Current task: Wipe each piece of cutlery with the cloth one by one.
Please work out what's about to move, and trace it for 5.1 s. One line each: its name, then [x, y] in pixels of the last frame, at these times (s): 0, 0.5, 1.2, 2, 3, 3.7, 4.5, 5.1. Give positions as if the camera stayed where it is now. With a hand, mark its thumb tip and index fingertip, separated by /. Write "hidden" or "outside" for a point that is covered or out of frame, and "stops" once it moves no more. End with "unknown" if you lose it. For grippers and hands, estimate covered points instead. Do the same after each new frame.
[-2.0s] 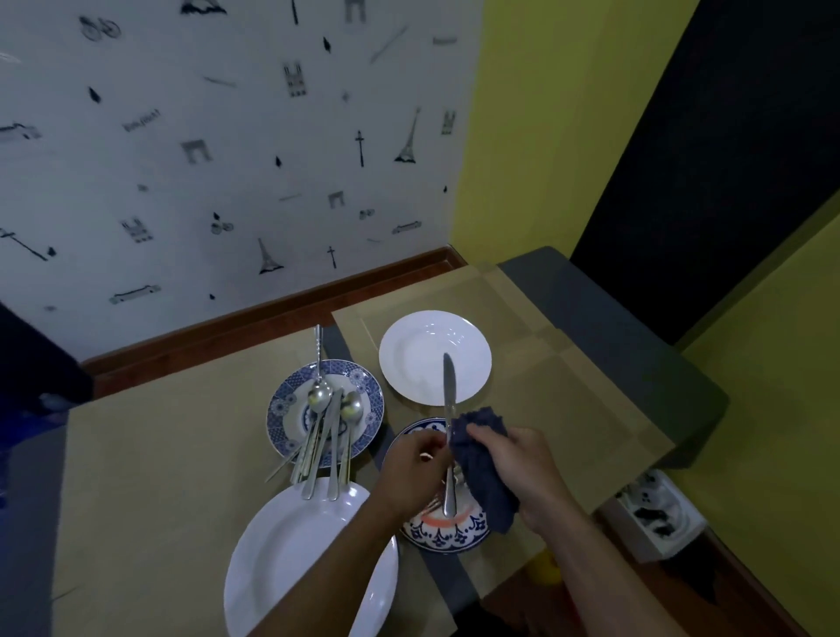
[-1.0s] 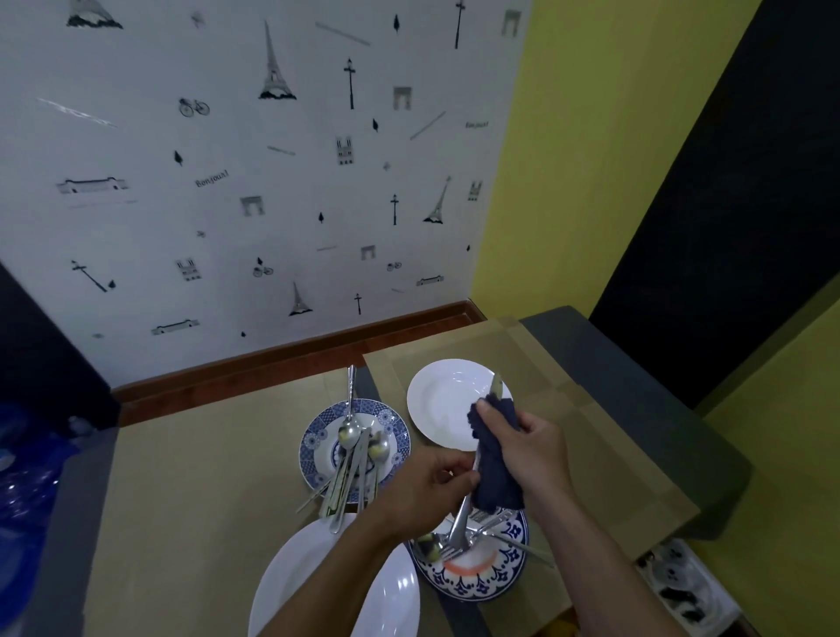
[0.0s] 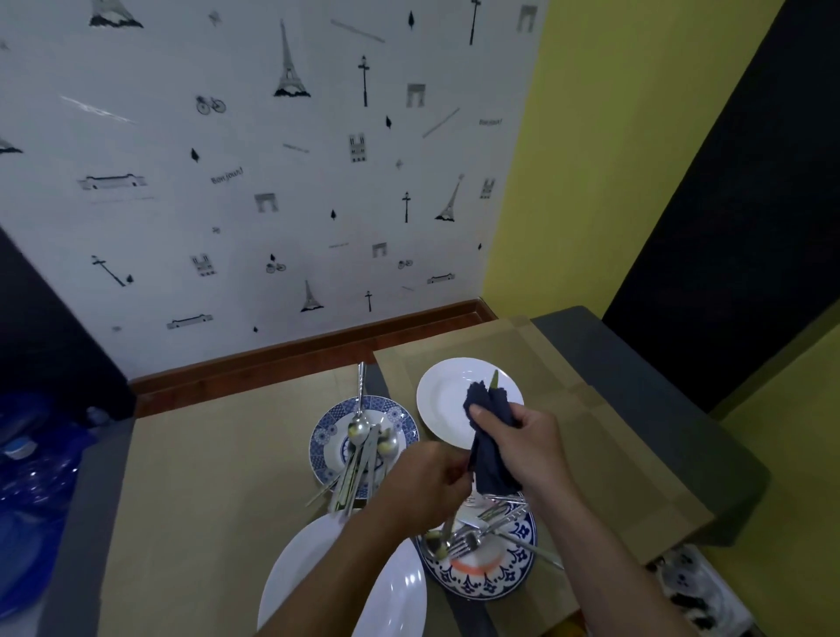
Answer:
dark blue cloth: [490, 441] [500, 433] [504, 462] [537, 497] [493, 461] [486, 459] [499, 440] [502, 429]
steel table knife: [474, 453] [482, 450] [491, 449] [477, 438] [478, 450] [471, 428] [381, 407] [377, 396]
left hand: [475, 466]/[465, 487] [484, 464]/[483, 473] [485, 454]/[484, 460] [416, 389]/[420, 391] [476, 455]/[475, 452] [463, 460]/[464, 459] [377, 424]/[376, 421] [378, 424]/[375, 429]
right hand: [472, 410]/[476, 426] [475, 407]/[482, 405] [484, 431]/[480, 432] [502, 472]/[503, 469] [486, 423]/[478, 436] [462, 431]/[469, 429] [481, 415]/[482, 417] [487, 407]/[487, 411]

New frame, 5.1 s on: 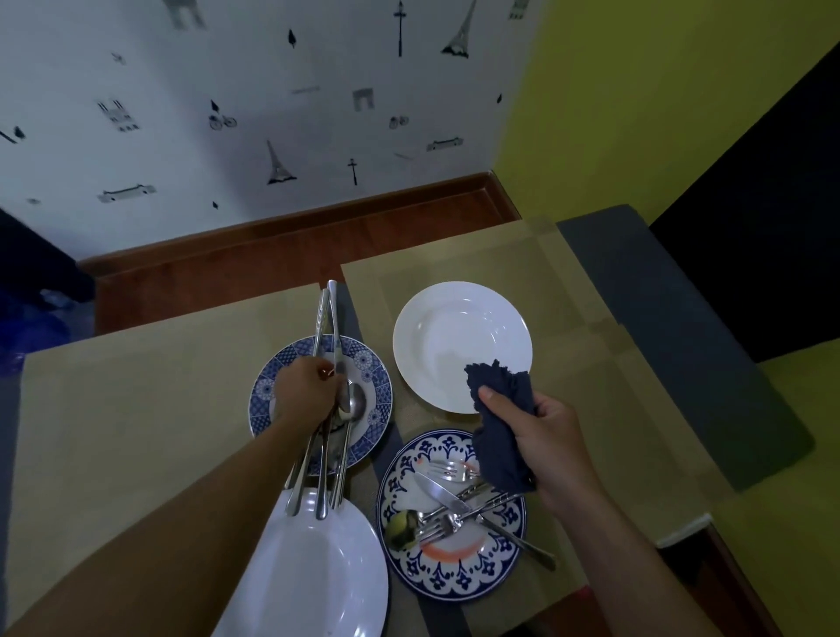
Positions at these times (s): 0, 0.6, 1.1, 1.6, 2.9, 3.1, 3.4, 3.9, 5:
dark blue cloth: [500, 427] [510, 463] [545, 490] [571, 529] [488, 542] [484, 562] [481, 565] [533, 510] [475, 505]
steel table knife: [336, 344] [339, 370] stops
steel fork: [466, 516] [466, 516] [466, 516] [491, 505] [458, 457] [442, 456] [441, 459] [439, 472] [449, 506]
left hand: [340, 375]/[337, 380] [343, 388]/[344, 378] [406, 418]/[402, 395] [485, 512]/[482, 513] [465, 457]/[465, 457] [444, 456]/[444, 454] [442, 458]/[441, 461] [419, 493]/[422, 491] [449, 540]/[462, 568]
right hand: [482, 394]/[482, 395] [496, 421]/[487, 428] [547, 440]/[527, 443] [558, 489]/[563, 482] [450, 513]/[454, 503] [448, 533]/[450, 518] [446, 531]/[445, 509] [514, 480]/[519, 461] [448, 452]/[464, 452]

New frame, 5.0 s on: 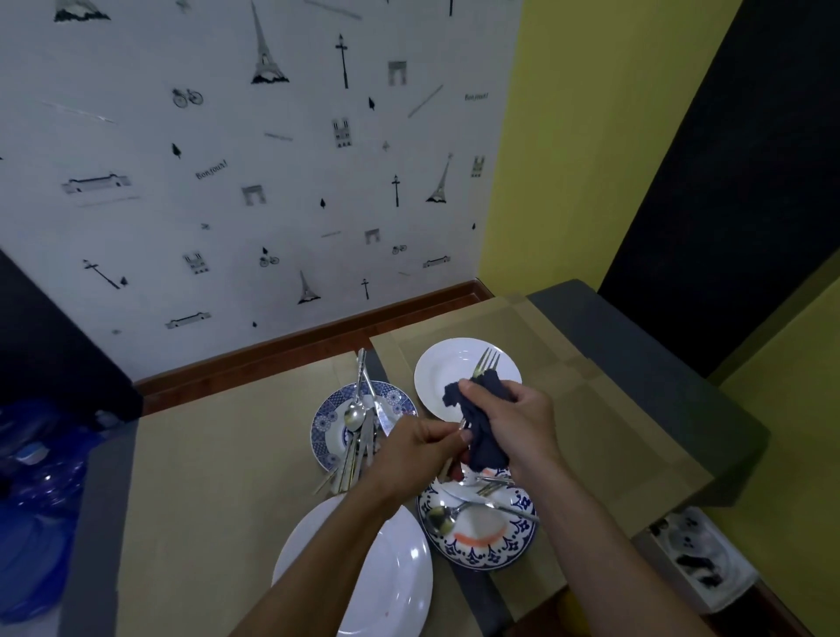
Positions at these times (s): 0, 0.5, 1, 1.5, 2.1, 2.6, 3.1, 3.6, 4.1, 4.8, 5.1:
dark blue cloth: [480, 420] [457, 418] [472, 397] [472, 400] [465, 403] [448, 432] [448, 412] [453, 422] [450, 416] [452, 422] [457, 451]
steel fork: [465, 419] [442, 412] [455, 422] [455, 415] [457, 420] [404, 391] [443, 417] [447, 448] [449, 438] [442, 421] [435, 439]
left hand: [466, 427]/[477, 449] [446, 421]/[454, 448] [462, 439]/[465, 465] [457, 423]/[470, 448] [424, 364]/[427, 361] [379, 344]/[386, 344] [417, 361]/[427, 370] [431, 374]/[439, 388] [420, 367]/[428, 373] [408, 380]/[388, 373] [426, 412]/[423, 400]
right hand: [459, 384]/[470, 392] [446, 410]/[434, 396] [454, 373]/[459, 377] [459, 370]/[456, 378] [437, 391]/[442, 393] [423, 448]/[447, 453] [432, 404]/[446, 428] [432, 393]/[436, 419] [420, 403]/[431, 406] [439, 425]/[451, 446] [439, 454]/[469, 472]

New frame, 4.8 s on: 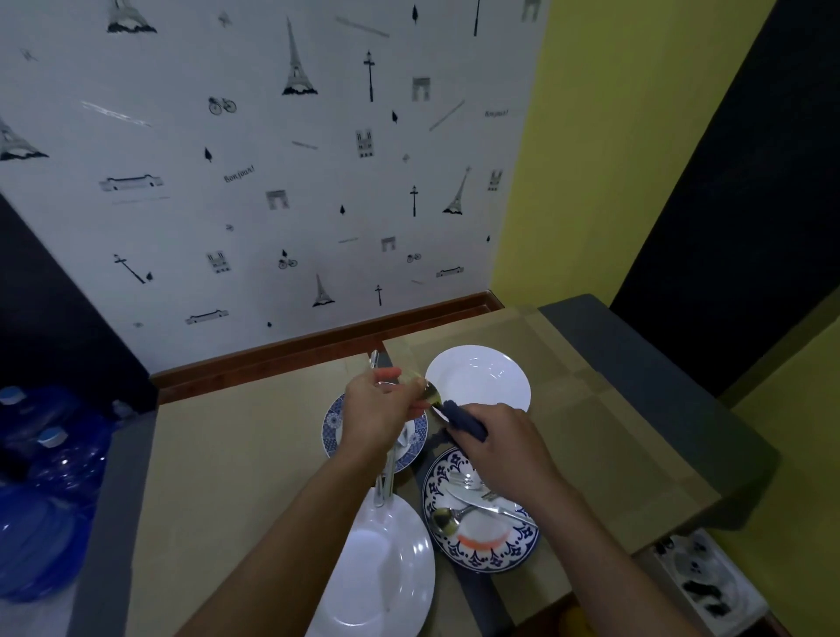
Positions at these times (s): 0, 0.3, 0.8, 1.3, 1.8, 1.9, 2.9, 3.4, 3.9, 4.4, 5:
dark blue cloth: [462, 420] [465, 449] [484, 469] [461, 442] [471, 419] [474, 423] [515, 418] [524, 445] [563, 461] [538, 454] [481, 462]
steel fork: [453, 418] [445, 435] [430, 450] [431, 401] [399, 400] [391, 396] [407, 384] stops
steel fork: [472, 482] [472, 482] [472, 482] [472, 482] [472, 482] [472, 482] [472, 482] [472, 482] [506, 490] [501, 421] [459, 396]
left hand: [421, 378]/[402, 371] [437, 410]/[434, 399] [416, 450]/[424, 436] [424, 442]/[438, 442] [399, 431]/[402, 421] [391, 422]/[392, 414] [405, 410]/[404, 404] [461, 446]/[459, 441] [505, 485]/[504, 492] [507, 421]/[509, 428] [464, 392]/[470, 404]
right hand: [449, 423]/[460, 444] [447, 451]/[476, 470] [458, 438]/[456, 447] [446, 411]/[440, 417] [457, 396]/[458, 395] [461, 400]/[461, 398] [503, 390]/[497, 395] [537, 436]/[526, 431] [559, 442]/[555, 440] [552, 434]/[533, 444] [474, 432]/[473, 440]

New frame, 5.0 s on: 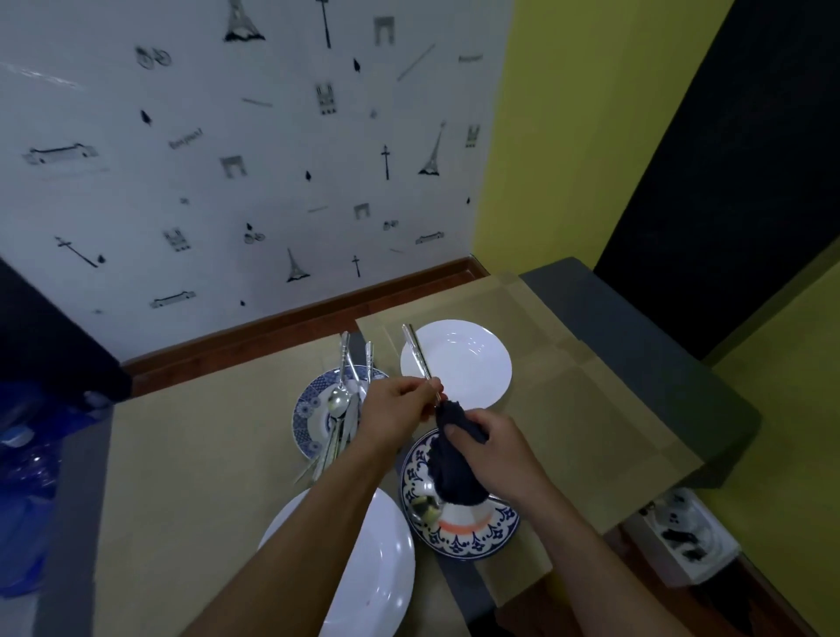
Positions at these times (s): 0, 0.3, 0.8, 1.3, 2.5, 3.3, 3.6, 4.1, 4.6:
dark blue cloth: [455, 454] [444, 451] [452, 443] [474, 403] [468, 390] [446, 425] [477, 452] [505, 395] [466, 416]
steel fork: [430, 385] [421, 377] [398, 365] [447, 386] [447, 401] [440, 427] [431, 402] [452, 374] [464, 385]
left hand: [436, 380]/[442, 393] [426, 373]/[432, 385] [407, 366]/[402, 364] [438, 393]/[448, 394] [448, 417]/[459, 428] [419, 349]/[426, 363] [383, 353]/[389, 354] [406, 386]/[403, 385] [440, 412]/[440, 416]
right hand: [447, 424]/[447, 432] [433, 422]/[431, 407] [450, 402]/[439, 401] [471, 367]/[471, 366] [451, 358]/[453, 357] [418, 406]/[417, 405] [443, 429]/[442, 431] [500, 356]/[492, 371] [448, 377]/[449, 383]

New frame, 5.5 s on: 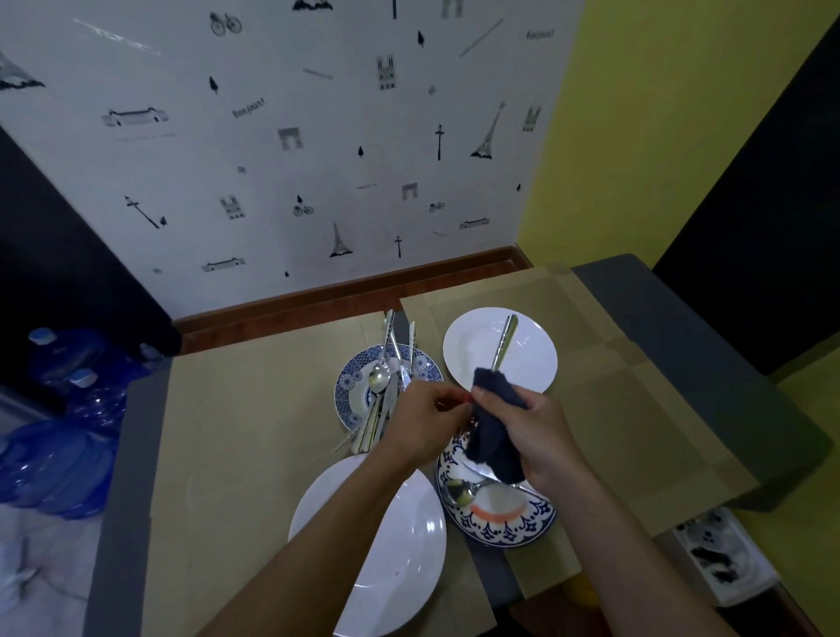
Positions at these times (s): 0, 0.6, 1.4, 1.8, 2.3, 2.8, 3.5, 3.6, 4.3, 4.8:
dark blue cloth: [493, 426] [523, 400] [534, 385] [556, 401] [597, 437] [601, 441] [535, 430] [526, 431] [518, 434] [517, 437]
steel fork: [491, 378] [393, 348] [392, 343] [396, 352] stops
steel table knife: [512, 485] [512, 485] [512, 485] [512, 485] [525, 492] [514, 443] [516, 375] [509, 373] [501, 414] [491, 387]
left hand: [469, 404]/[477, 404] [386, 368]/[387, 366] [385, 370]/[384, 365] [441, 389]/[437, 380] [526, 490]/[522, 492] [536, 435]/[538, 441] [513, 377]/[519, 381] [509, 370]/[514, 375] [501, 344]/[505, 359] [479, 328]/[486, 338]
right hand: [474, 390]/[474, 390] [508, 368]/[513, 368] [529, 368]/[529, 349] [554, 378]/[554, 360] [593, 411]/[600, 391] [599, 412]/[598, 402] [515, 400]/[513, 405] [505, 400]/[505, 405] [493, 407]/[497, 416] [485, 413]/[495, 419]

